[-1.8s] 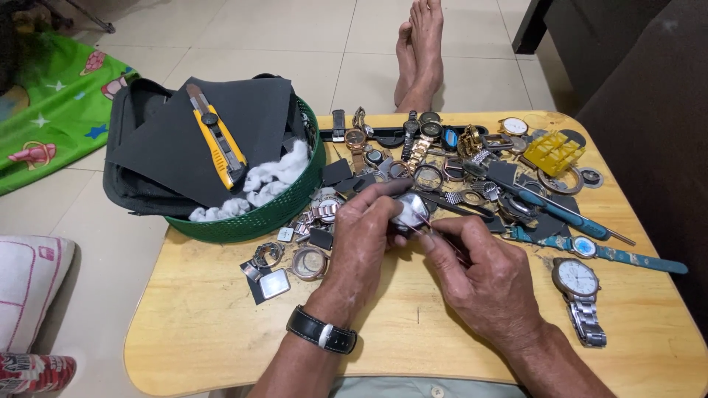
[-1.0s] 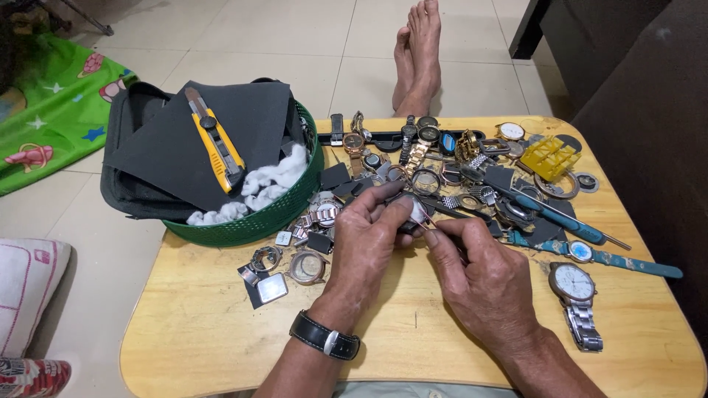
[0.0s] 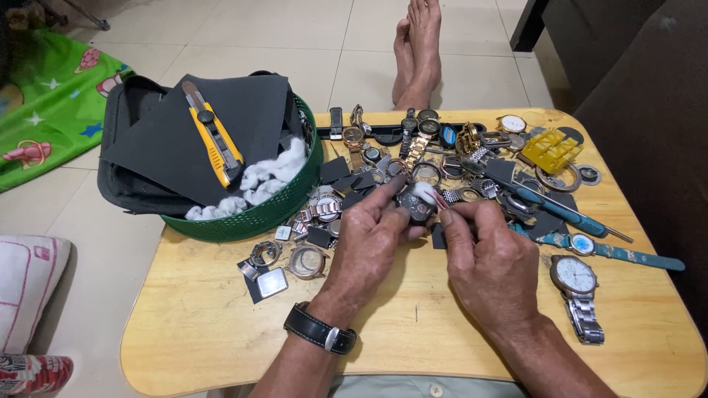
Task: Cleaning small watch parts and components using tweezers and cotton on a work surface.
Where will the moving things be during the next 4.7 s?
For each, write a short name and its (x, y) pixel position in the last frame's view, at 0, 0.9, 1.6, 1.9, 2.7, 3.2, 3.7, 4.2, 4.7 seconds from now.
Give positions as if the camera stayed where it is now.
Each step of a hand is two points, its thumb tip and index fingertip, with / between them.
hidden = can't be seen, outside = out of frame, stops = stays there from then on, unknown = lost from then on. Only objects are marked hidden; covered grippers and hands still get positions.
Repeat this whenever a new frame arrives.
thin reddish tweezers: (452, 214) (451, 216) (440, 219) (454, 212) (439, 226) stops
small white cotton wad: (424, 192) (423, 193) (413, 194) (430, 191) (412, 203) (414, 198) (410, 201) (415, 199) (410, 202)
left hand: (405, 213)/(403, 176) (409, 215)/(405, 180) (405, 211)/(401, 178) (400, 206)/(396, 172) (402, 201)/(399, 176) stops
right hand: (448, 218)/(453, 217) (445, 219)/(450, 219) (436, 225)/(441, 224) (453, 218)/(457, 217) (434, 233)/(439, 230) (432, 230)/(437, 229) (431, 234)/(437, 224) (437, 232)/(442, 229) (432, 232)/(439, 230)

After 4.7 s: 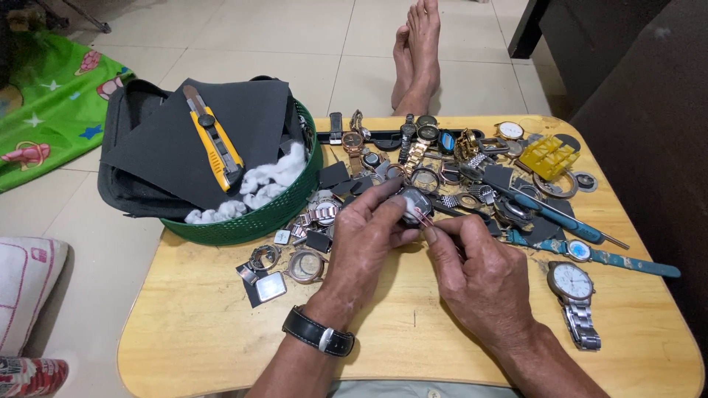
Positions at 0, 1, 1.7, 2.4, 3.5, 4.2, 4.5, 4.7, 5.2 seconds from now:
thin reddish tweezers: (437, 232) (443, 234) (440, 235) (445, 229) (443, 232) (443, 229) (452, 222) (449, 223) (454, 220)
small white cotton wad: (409, 207) (409, 206) (414, 209) (416, 204) (413, 206) (416, 206) (423, 199) (421, 197) (427, 195)
right hand: (431, 237)/(438, 235) (434, 237)/(441, 230) (429, 240)/(439, 230) (439, 234)/(444, 229) (437, 237)/(436, 229) (438, 238)/(440, 230) (444, 230)/(448, 224) (441, 230)/(443, 220) (448, 226)/(451, 219)

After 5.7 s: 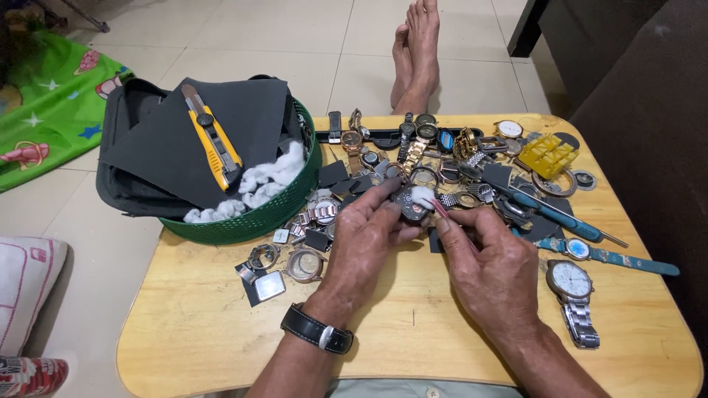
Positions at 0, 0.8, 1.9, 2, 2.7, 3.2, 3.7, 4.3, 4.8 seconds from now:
left hand: (397, 207)/(396, 179) (401, 209)/(401, 180) (395, 206)/(402, 180) (400, 203)/(407, 183) (412, 206)/(411, 186) (401, 201)/(410, 180) (403, 209)/(410, 182) (403, 209)/(400, 179) (402, 206)/(397, 178)
right hand: (444, 228)/(447, 221) (434, 231)/(435, 223) (437, 230)/(440, 221) (434, 235)/(438, 226) (431, 239)/(432, 229) (434, 232)/(434, 221) stops

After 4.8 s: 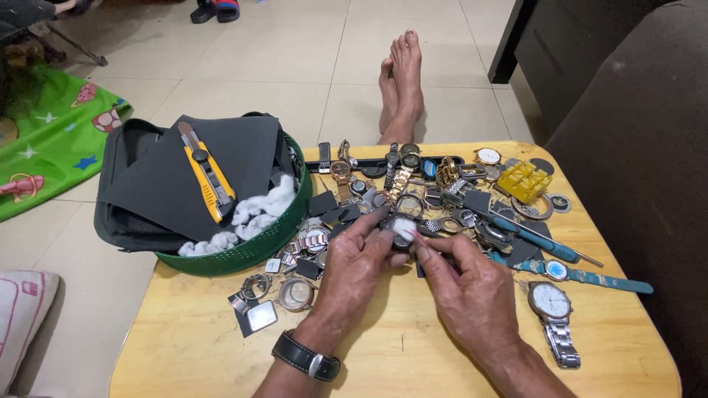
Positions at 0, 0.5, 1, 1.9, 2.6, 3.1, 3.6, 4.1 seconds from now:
thin reddish tweezers: (431, 249) (435, 252) (435, 252) (432, 254) (430, 256) (428, 267) (433, 267) (432, 255)
right hand: (423, 258)/(425, 251) (425, 257)/(429, 250) (426, 257)/(429, 250) (424, 258)/(428, 251) (421, 257)/(424, 252) (413, 273)/(418, 260) (417, 272)/(424, 258) (421, 261)/(424, 254)

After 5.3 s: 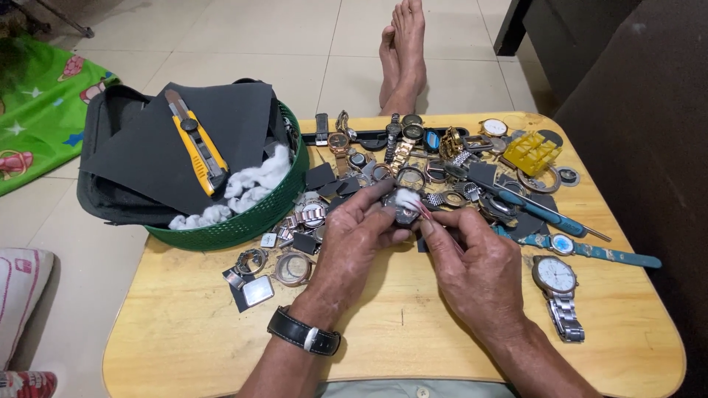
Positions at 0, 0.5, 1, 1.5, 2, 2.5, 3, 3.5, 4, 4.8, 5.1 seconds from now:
right hand: (428, 230)/(431, 224) (422, 235)/(425, 229) (420, 237)/(424, 227) (419, 238)/(425, 228) (429, 227)/(436, 223) (423, 230)/(431, 224) (419, 235)/(425, 225) (421, 234)/(427, 227) (421, 232)/(428, 227) (419, 233)/(426, 226) (417, 240)/(426, 223)

